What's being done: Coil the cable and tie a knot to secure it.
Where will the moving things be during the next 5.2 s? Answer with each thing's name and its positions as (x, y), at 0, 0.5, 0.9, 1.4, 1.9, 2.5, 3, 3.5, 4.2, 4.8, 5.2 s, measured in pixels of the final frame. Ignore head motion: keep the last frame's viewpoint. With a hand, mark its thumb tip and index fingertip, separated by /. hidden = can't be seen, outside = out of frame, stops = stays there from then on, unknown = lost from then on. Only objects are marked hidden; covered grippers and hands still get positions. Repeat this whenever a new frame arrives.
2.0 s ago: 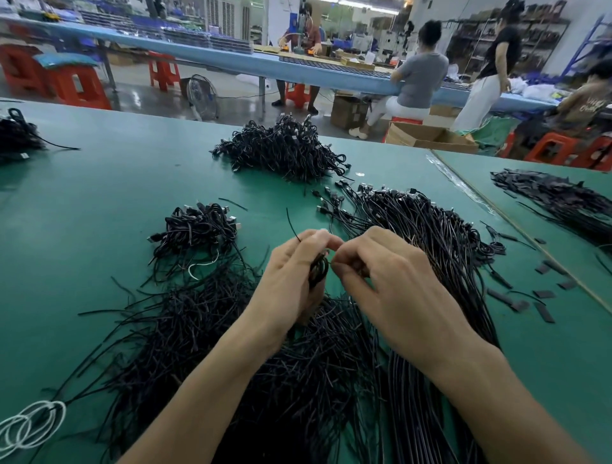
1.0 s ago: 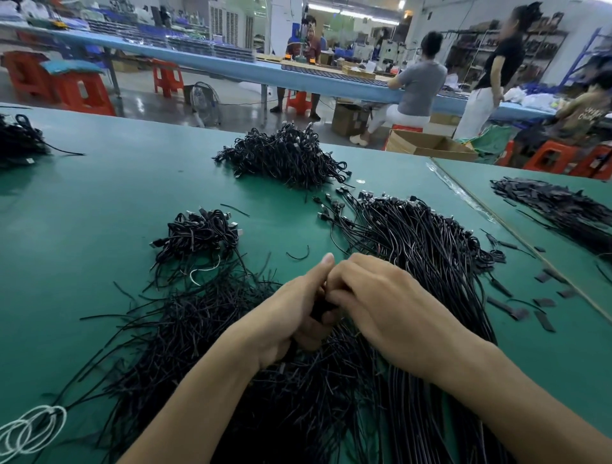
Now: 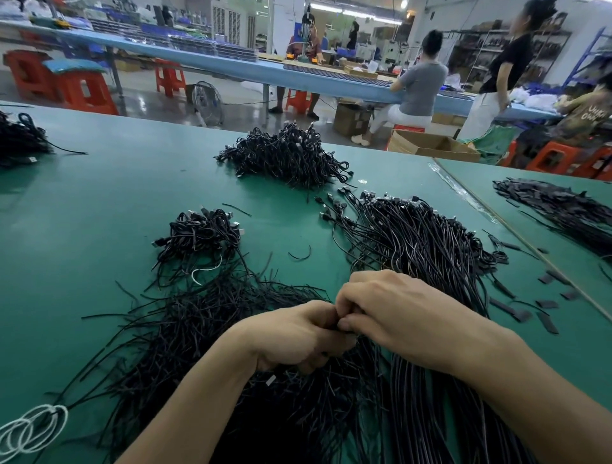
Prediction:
black USB cable: (330, 327) (328, 317) (316, 347) (329, 297) (348, 256) (334, 271) (345, 259) (333, 268) (335, 262) (256, 232) (221, 224)
left hand: (351, 339)/(349, 337) (347, 319)/(342, 330) (341, 315)/(354, 316) (346, 288)/(358, 273) (343, 266)/(357, 267) (327, 235)/(370, 248) (363, 277)/(332, 265) (302, 221)/(336, 243) (327, 273)/(336, 269) (270, 246)/(270, 226) (227, 235)/(222, 214)
right hand: (333, 318)/(340, 321) (334, 311)/(332, 312) (348, 303)/(343, 302) (350, 271)/(348, 275) (350, 263)/(347, 271) (330, 282)/(322, 285) (348, 258)/(347, 261) (330, 278)/(326, 286) (336, 270)/(335, 273) (358, 293)/(352, 284) (378, 283)/(382, 267)

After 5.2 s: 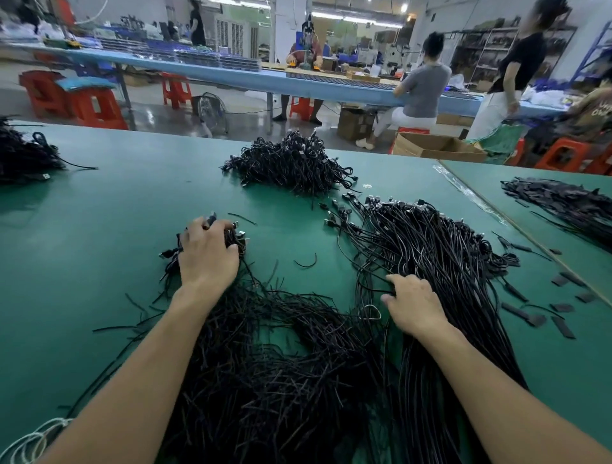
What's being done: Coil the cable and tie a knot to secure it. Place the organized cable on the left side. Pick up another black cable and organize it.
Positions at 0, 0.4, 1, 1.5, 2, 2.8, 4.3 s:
black USB cable: hidden hidden (307, 254) (325, 277) (305, 279) (286, 277) (296, 316)
left hand: (232, 245)/(227, 225) (314, 272)/(320, 257) (272, 229)/(282, 249) (313, 273)/(289, 294) (321, 236)/(327, 279) (286, 225)/(323, 238) (325, 260)/(296, 305)
right hand: (384, 290)/(388, 273) (378, 294)/(385, 286) (344, 260)/(341, 270) (327, 285)/(322, 268) (317, 271)/(325, 306) (311, 288)/(313, 316) (319, 276)/(328, 280)

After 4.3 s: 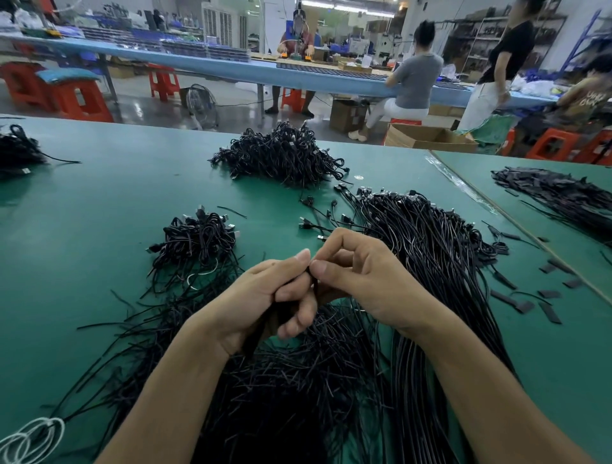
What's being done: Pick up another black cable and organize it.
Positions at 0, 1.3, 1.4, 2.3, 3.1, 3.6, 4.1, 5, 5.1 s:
black USB cable: (284, 308) (259, 279) (257, 277) (295, 274) (299, 308) (304, 315) (308, 304) (308, 288) (308, 287)
black twist tie: hidden hidden hidden (285, 265) hidden hidden (322, 277) hidden hidden
left hand: (313, 250)/(283, 297) (248, 226)/(260, 275) (241, 225)/(261, 276) (277, 229)/(319, 243) (293, 231)/(302, 308) (293, 233)/(312, 313) (329, 285)/(339, 288) (324, 262)/(332, 265) (325, 263)/(331, 267)
right hand: (307, 267)/(316, 270) (325, 335)/(332, 337) (331, 325)/(337, 327) (308, 268)/(302, 261) (300, 286)/(299, 292) (304, 295)/(300, 293) (324, 269)/(322, 276) (323, 267)/(321, 263) (322, 267)/(322, 264)

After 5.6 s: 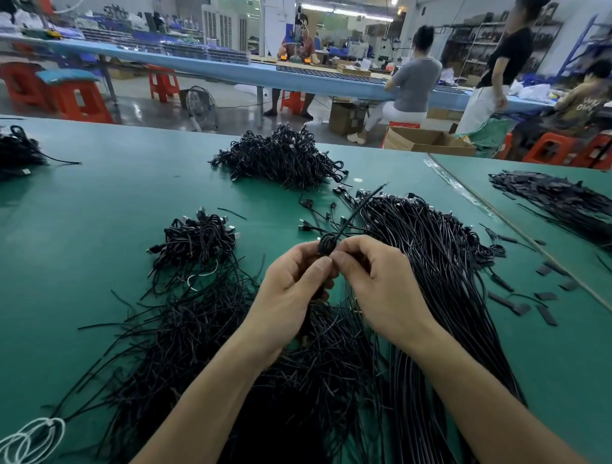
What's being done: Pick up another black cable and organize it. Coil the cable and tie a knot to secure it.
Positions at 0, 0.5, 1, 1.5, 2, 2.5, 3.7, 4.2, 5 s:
black USB cable: (325, 254) (309, 269) (341, 259) (310, 273) (327, 285) (310, 281) hidden hidden hidden
black twist tie: hidden (314, 273) (314, 277) (315, 280) (333, 290) hidden hidden hidden hidden
left hand: (325, 263)/(336, 254) (301, 247)/(303, 222) (359, 297)/(349, 291) (291, 245)/(330, 260) (347, 295)/(317, 276) (302, 266)/(320, 268) (262, 252)/(272, 245) (307, 272)/(316, 262) (284, 222)/(266, 247)
right hand: (332, 255)/(329, 260) (314, 272)/(316, 289) (344, 250)/(342, 260) (317, 278)/(319, 289) (331, 270)/(331, 281) (316, 279)/(316, 290) (376, 279)/(373, 257) (372, 282)/(375, 274) (385, 249)/(392, 270)

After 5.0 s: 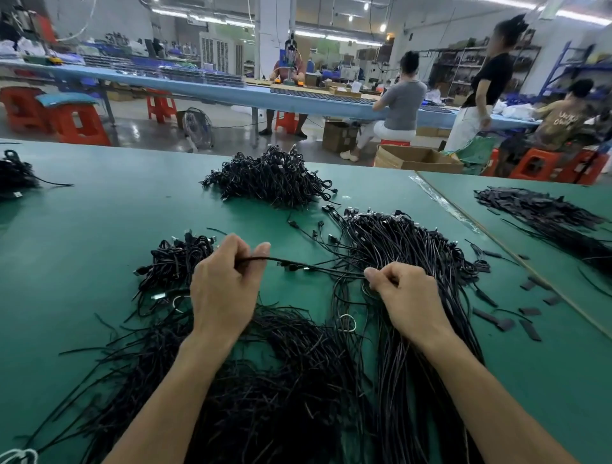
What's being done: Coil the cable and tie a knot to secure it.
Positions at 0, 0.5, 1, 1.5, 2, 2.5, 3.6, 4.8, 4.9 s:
black USB cable: (306, 266) (301, 281) (276, 308) (293, 316) (272, 298) (267, 294) (298, 323) (255, 280) (255, 280)
left hand: (265, 243)/(248, 267) (308, 298)/(271, 320) (275, 252)/(300, 261) (319, 283)/(320, 319) (265, 248)/(296, 255) (271, 241)/(277, 290) (304, 267)/(293, 324) (251, 246)/(267, 289) (249, 246)/(265, 292)
right hand: (366, 267)/(373, 288) (329, 267)/(319, 297) (290, 319)/(295, 338) (312, 268)/(312, 281) (282, 326)/(311, 344) (295, 286)/(302, 310) (301, 290)/(302, 292) (294, 358)/(304, 357) (295, 353)/(301, 354)

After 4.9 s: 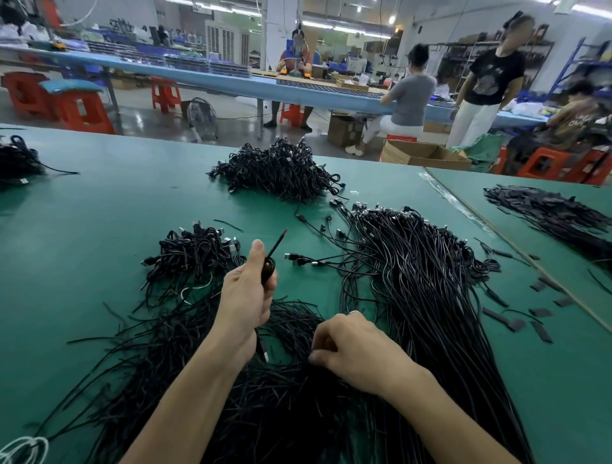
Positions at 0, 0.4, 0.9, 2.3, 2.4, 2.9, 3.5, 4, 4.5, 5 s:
black USB cable: (267, 275) (269, 275) (285, 287) (304, 322) (306, 328) (312, 335) (307, 328) (306, 315) (318, 303) (313, 283)
black twist tie: hidden (324, 363) (327, 257) hidden hidden hidden hidden (320, 287) (319, 283) (317, 278)
left hand: (261, 240)/(277, 287) (271, 244)/(277, 285) (292, 260)/(288, 281) (344, 309)/(328, 332) (345, 362)/(343, 340) (334, 369)/(341, 354) (337, 357)/(336, 336) (323, 303)/(340, 292) (331, 303)/(331, 301) (282, 255)/(309, 248)
right hand: (305, 349)/(310, 351) (325, 362)/(321, 356) (348, 264)/(348, 266) (311, 311)/(307, 315) (308, 317)/(307, 311) (307, 318)/(311, 318) (305, 315)/(305, 319) (323, 281)/(324, 286) (324, 282)/(327, 283) (315, 279)/(311, 295)

